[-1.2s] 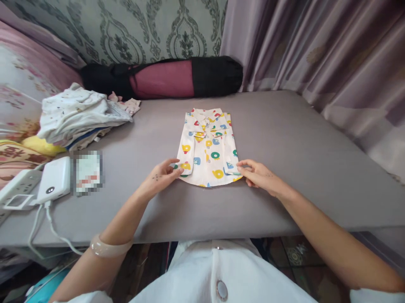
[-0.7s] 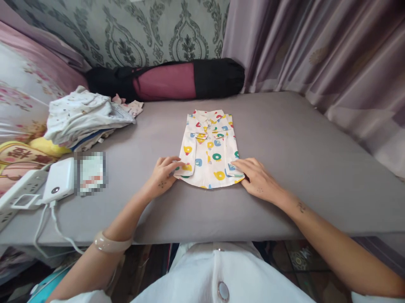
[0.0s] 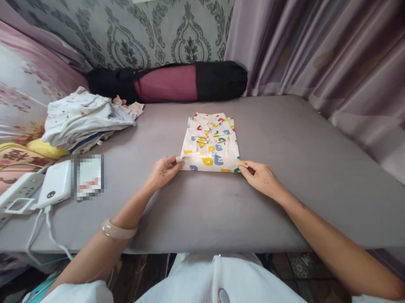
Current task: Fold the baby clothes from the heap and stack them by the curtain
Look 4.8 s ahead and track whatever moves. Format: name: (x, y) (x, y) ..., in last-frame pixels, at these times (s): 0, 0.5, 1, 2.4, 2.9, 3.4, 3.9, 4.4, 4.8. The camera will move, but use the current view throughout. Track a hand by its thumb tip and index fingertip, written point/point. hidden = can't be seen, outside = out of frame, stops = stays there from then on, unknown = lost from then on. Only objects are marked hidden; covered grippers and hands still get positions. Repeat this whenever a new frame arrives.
left hand: (183, 163)/(182, 167) (184, 160)/(182, 161) (205, 164)/(211, 155) (202, 164)/(200, 151) (196, 162)/(194, 150) (209, 166)/(208, 152) (211, 171)/(209, 155) (210, 168)/(208, 170) (203, 167)/(205, 163)
right hand: (241, 167)/(237, 167) (241, 162)/(239, 162) (217, 170)/(212, 156) (224, 167)/(220, 155) (229, 166)/(226, 153) (215, 171)/(209, 157) (213, 173)/(208, 161) (215, 172)/(210, 159) (237, 166)/(223, 155)

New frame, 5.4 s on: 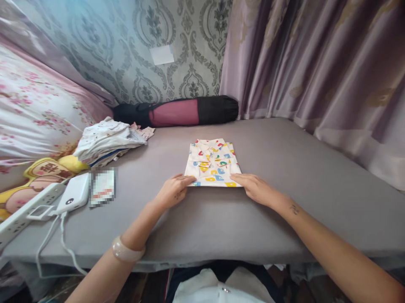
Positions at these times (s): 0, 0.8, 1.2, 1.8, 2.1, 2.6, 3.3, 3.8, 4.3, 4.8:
left hand: (183, 187)/(198, 180) (189, 161)/(188, 166) (191, 149)/(191, 153) (192, 148)/(191, 150) (192, 149)/(192, 149) (201, 147)/(201, 143) (208, 152)/(205, 147) (207, 152)/(200, 147) (202, 153)/(195, 148) (207, 158)/(201, 153)
right hand: (248, 186)/(228, 179) (238, 160)/(241, 168) (234, 149)/(234, 154) (233, 148)/(234, 148) (233, 148)/(233, 148) (219, 147)/(218, 143) (213, 153)/(214, 146) (215, 153)/(218, 146) (224, 152)/(228, 147) (210, 156)/(211, 148)

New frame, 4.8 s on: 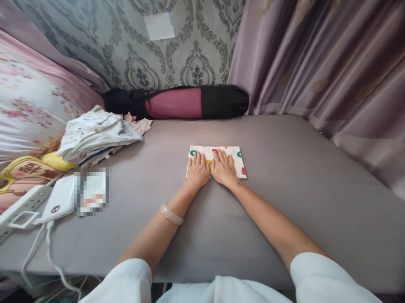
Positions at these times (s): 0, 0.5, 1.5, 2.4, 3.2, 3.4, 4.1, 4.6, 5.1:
left hand: (209, 163)/(203, 155) (198, 161)/(198, 154) (180, 156)/(184, 152) (177, 156)/(181, 152) (196, 163)/(201, 157) (197, 163)/(201, 156) (204, 165)/(202, 157) (204, 165)/(201, 157) (207, 167)/(207, 159)
right hand: (213, 161)/(214, 151) (207, 156)/(210, 147) (195, 155)/(200, 148) (187, 159)/(189, 151) (203, 156)/(206, 148) (208, 153)/(212, 146) (220, 153)/(227, 147) (228, 154)/(235, 149) (211, 165)/(215, 154)

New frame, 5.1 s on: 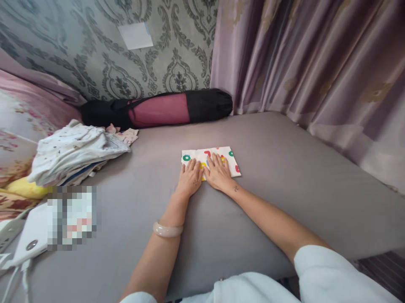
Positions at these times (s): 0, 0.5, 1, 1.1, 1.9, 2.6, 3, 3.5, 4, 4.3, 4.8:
white baby shirt with colorful letters: (209, 163) (210, 165) (209, 166) (209, 165) (214, 139) (214, 167) stops
left hand: (202, 170)/(200, 162) (198, 154)/(198, 152) (195, 155)/(193, 152) (194, 155)/(193, 151) (190, 142)/(198, 137) (193, 188)/(204, 182) (208, 164)/(206, 155) (210, 163)/(206, 157) (209, 161)/(207, 153) (207, 162)/(201, 154) (202, 162)/(194, 155)
right hand: (205, 167)/(208, 156) (217, 148)/(217, 151) (221, 150)/(218, 149) (221, 150)/(218, 148) (237, 138)/(227, 138) (242, 182)/(226, 179) (215, 165)/(212, 155) (213, 164)/(211, 156) (213, 162)/(210, 153) (216, 162)/(216, 152) (220, 160)/(223, 151)

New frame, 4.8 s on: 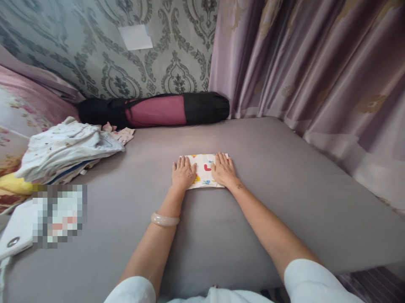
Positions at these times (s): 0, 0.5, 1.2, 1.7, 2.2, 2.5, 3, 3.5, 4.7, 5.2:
left hand: (194, 165)/(188, 158) (191, 169)/(185, 162) (180, 171)/(178, 163) (165, 169)/(166, 164) (163, 170)/(164, 165) (164, 169)/(165, 165) (163, 169)/(164, 165) (169, 168)/(170, 163) (194, 174)/(190, 165) (183, 168)/(176, 169)
right hand: (213, 164)/(217, 155) (218, 163)/(222, 155) (211, 162)/(217, 154) (202, 166)/(206, 157) (192, 168)/(197, 158) (184, 167)/(189, 157) (178, 167)/(182, 157) (178, 164)/(181, 156) (212, 167)/(218, 159) (227, 163)/(229, 162)

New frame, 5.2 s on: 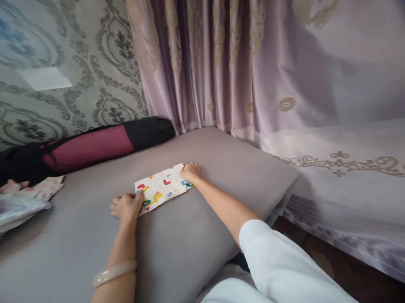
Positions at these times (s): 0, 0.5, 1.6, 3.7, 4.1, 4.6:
white baby shirt with colorful letters: (163, 187) (165, 188) (246, 153) hidden hidden hidden
white baby garment with small dots: (16, 208) (16, 208) (16, 208) (16, 208) (16, 208) outside
right hand: (183, 170)/(185, 169) (184, 174)/(184, 174) (261, 141)/(258, 143) unknown

